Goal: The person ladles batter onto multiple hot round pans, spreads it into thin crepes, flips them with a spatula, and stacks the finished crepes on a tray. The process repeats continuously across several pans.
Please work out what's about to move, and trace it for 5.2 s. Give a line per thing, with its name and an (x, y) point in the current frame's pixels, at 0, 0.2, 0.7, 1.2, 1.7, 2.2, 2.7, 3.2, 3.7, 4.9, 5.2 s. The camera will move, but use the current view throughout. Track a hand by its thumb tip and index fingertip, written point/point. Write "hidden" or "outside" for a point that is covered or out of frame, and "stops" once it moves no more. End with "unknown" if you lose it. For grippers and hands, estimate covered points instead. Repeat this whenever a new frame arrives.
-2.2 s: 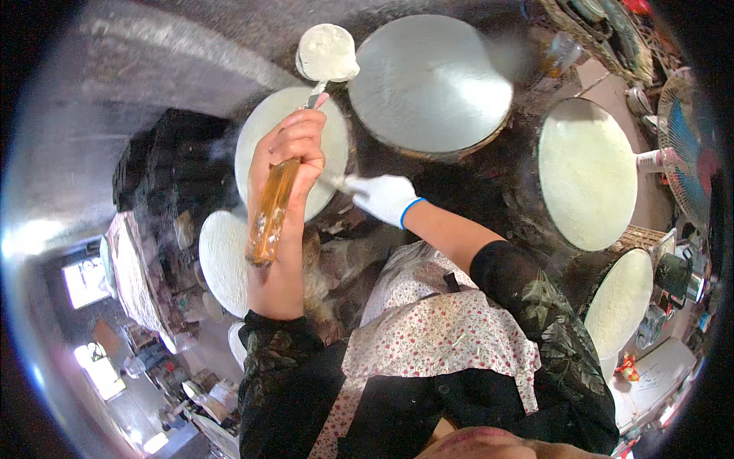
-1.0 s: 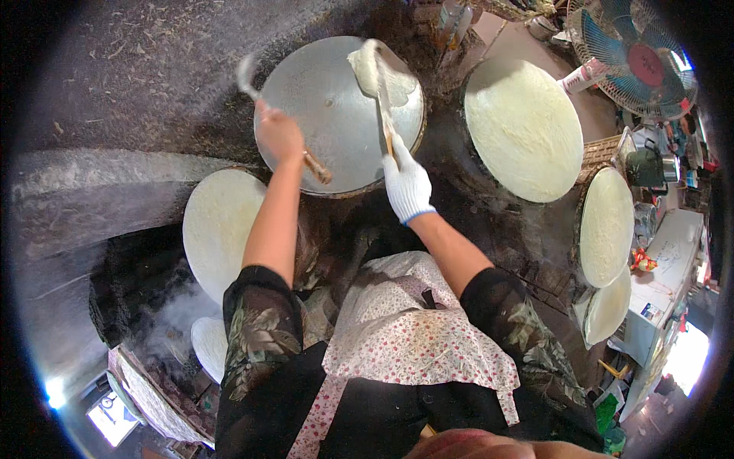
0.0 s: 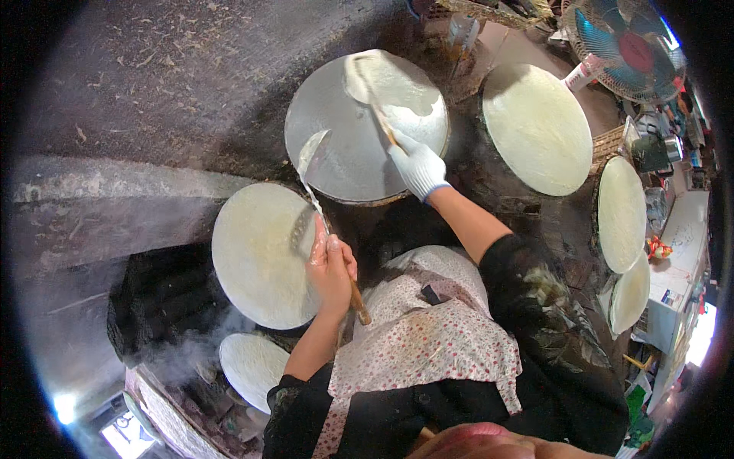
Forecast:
metal ladle with wooden handle: (320, 211) (324, 216) (353, 203) (378, 195) (387, 195) (385, 206) (381, 229) (362, 244) (342, 208) (278, 365) (299, 344)
long narrow spatula: (378, 111) (413, 102) (377, 94) (395, 90) (399, 71) (366, 116) (381, 132) (361, 109) (389, 125) (350, 205) (402, 197)
left hand: (334, 237)/(316, 215) (342, 243)/(324, 221) (378, 233)/(353, 213) (408, 220)/(380, 205) (418, 218)/(388, 205) (417, 226)/(388, 215) (410, 245)/(384, 237) (388, 254)/(361, 244) (365, 217)/(341, 208) (302, 381)/(274, 359) (326, 367)/(297, 344)
right hand: (405, 146)/(407, 132) (415, 135)/(418, 128) (416, 124)/(412, 117) (429, 104)/(422, 99) (428, 89)/(421, 89) (419, 125)/(407, 119) (421, 126)/(414, 120) (412, 125)/(404, 119) (435, 135)/(423, 125) (366, 247)/(363, 219) (404, 236)/(399, 209)

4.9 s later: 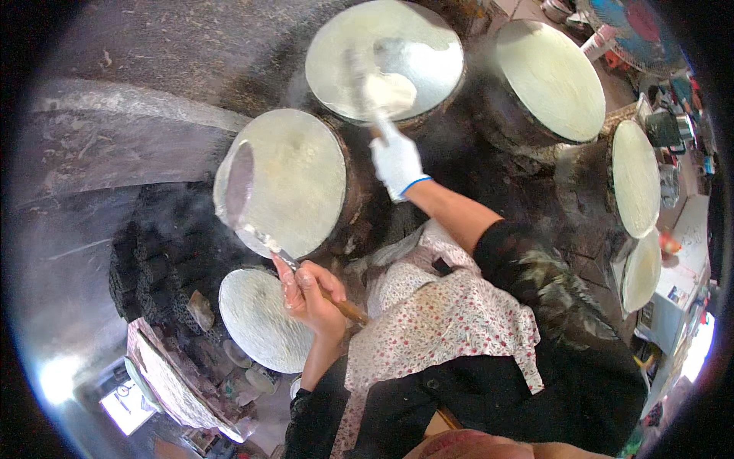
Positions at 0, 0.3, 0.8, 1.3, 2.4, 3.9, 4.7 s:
metal ladle with wooden handle: (275, 249) (302, 225) (395, 188) (469, 159) (390, 182) (380, 115) (345, 156)
long narrow spatula: (368, 106) (420, 99) (453, 87) (457, 104) (447, 59) (425, 74) (409, 126)
left hand: (300, 268)/(271, 247) (330, 252)/(300, 230) (428, 213)/(385, 194) (502, 188)/(457, 170) (417, 210)/(385, 190) (385, 116)/(376, 110) (344, 177)/(355, 203)
right hand: (383, 149)/(380, 122) (422, 138)/(417, 111) (476, 139)/(470, 120) (496, 123)/(485, 102) (468, 85)/(466, 76) (462, 113)/(458, 100) (451, 145)/(445, 130)

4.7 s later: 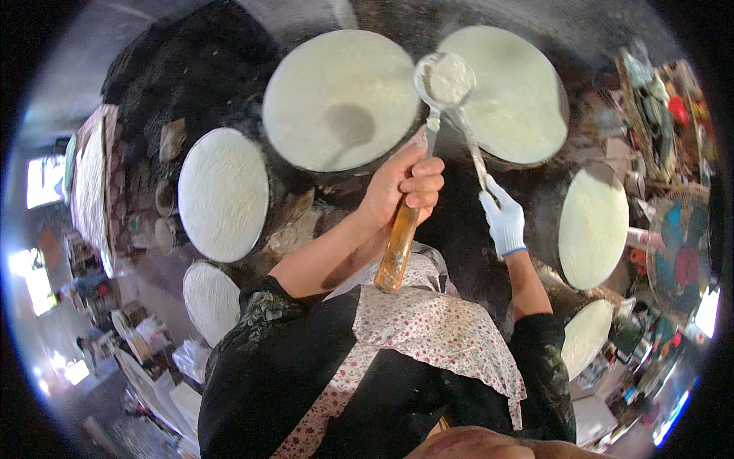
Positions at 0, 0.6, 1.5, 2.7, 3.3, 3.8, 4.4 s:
metal ladle with wooden handle: (431, 131) (261, 170) (229, 124) (621, 308) (601, 326) (539, 310) (516, 274)
long narrow spatula: (474, 149) (349, 127) (348, 114) (631, 275) (628, 292) (577, 261) (517, 229)
left hand: (412, 144)/(404, 171) (256, 175)/(259, 183) (226, 130)/(221, 148) (611, 317)/(619, 323) (593, 339)/(603, 320) (535, 328)/(539, 300) (516, 295)/(509, 271)
right hand: (489, 192)/(494, 178) (371, 184)/(379, 165) (354, 161)/(364, 146) (617, 302)/(616, 288) (613, 306)/(614, 299) (566, 303)/(568, 294) (537, 234)/(541, 232)

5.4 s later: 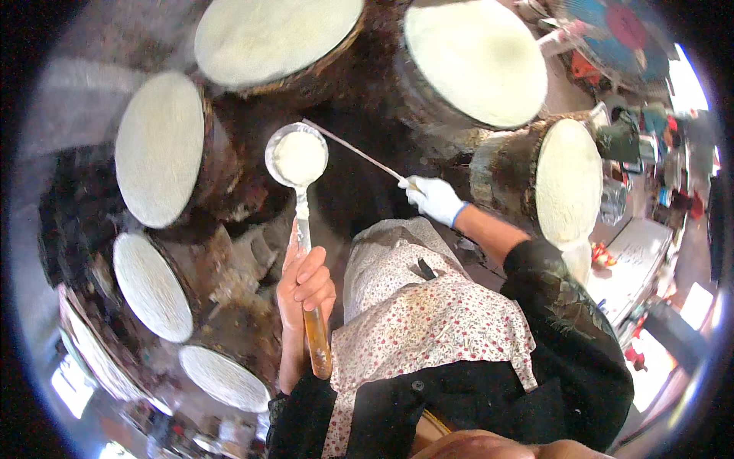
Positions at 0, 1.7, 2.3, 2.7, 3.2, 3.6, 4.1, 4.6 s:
metal ladle with wooden handle: (303, 220) (574, 132) (563, 124) (552, 121) (547, 125) (557, 147) (549, 180) (518, 285)
long narrow spatula: (362, 156) (589, 56) (546, 9) (548, 9) (539, 4) (538, 11) (635, 53) (662, 178)
thin round crepe: (476, 61) (476, 61) (476, 61) (476, 61) (476, 61) (483, 55) (554, 49) (605, 151)
left hand: (302, 256)/(299, 218) (580, 157)/(569, 129) (575, 149)/(555, 120) (561, 148)/(546, 118) (560, 150)/(539, 122) (570, 179)/(548, 141) (555, 219)/(542, 184) (505, 325)/(516, 296)
right hand: (411, 190)/(405, 182) (607, 89)/(603, 76) (563, 40)/(558, 29) (565, 39)/(565, 25) (557, 30)/(557, 28) (556, 29)/(557, 26) (633, 65)/(626, 61) (651, 185)/(646, 184)

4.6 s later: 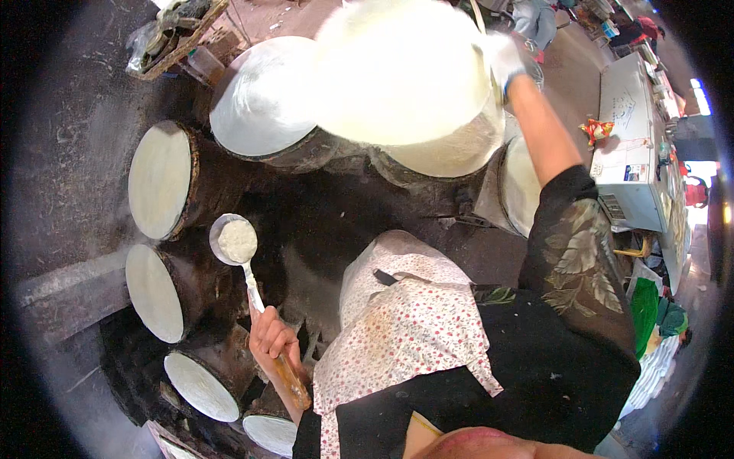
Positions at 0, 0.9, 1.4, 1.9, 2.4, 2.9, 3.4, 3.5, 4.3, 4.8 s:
metal ladle with wooden handle: (252, 287) (368, 230) (362, 306) (405, 370) (471, 351) (440, 400) (374, 434) (383, 420) outside outside
long narrow spatula: (478, 18) (502, 47) (609, 83) (585, 189) (518, 228) (500, 282) (374, 436) (373, 432) outside outside
thin round crepe: (401, 69) (441, 111) (489, 114) (602, 232) (572, 261) stops
left hand: (258, 317)/(259, 294) (368, 261)/(367, 229) (360, 336)/(361, 310) (401, 388)/(403, 368) (472, 372)/(468, 349) (441, 415)/(438, 404) (375, 435)/(371, 432) (387, 422)/(385, 418) outside outside
right hand: (470, 40)/(472, 45) (507, 84)/(509, 87) (582, 113)/(577, 110) (616, 219)/(619, 212) (544, 242)/(546, 239) (520, 306)/(522, 286) (401, 428)/(387, 425) (392, 427)/(381, 422) outside outside

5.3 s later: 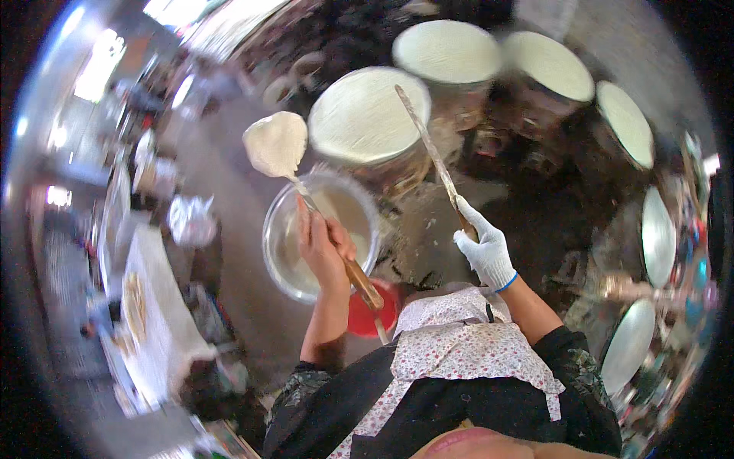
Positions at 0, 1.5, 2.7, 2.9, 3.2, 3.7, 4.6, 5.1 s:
metal ladle with wooden handle: (307, 200) (666, 220) (659, 165) (655, 162) (654, 161) (651, 162) (646, 168) (642, 171)
long narrow spatula: (435, 157) (647, 249) (661, 233) (665, 237) (666, 220) (664, 224) (661, 200) (671, 217)
left hand: (315, 212)/(312, 194) (660, 214)/(669, 220) (650, 160)/(658, 163) (645, 157)/(654, 160) (645, 157)/(652, 160) (644, 163)/(649, 161) (641, 176)/(644, 168) (638, 179)/(640, 170)
right hand: (458, 234)/(458, 201) (632, 233)/(631, 246) (650, 228)/(650, 239) (656, 235)/(658, 243) (655, 226)/(660, 229) (656, 228)/(659, 230) (656, 222)/(657, 217) (666, 228)/(664, 228)

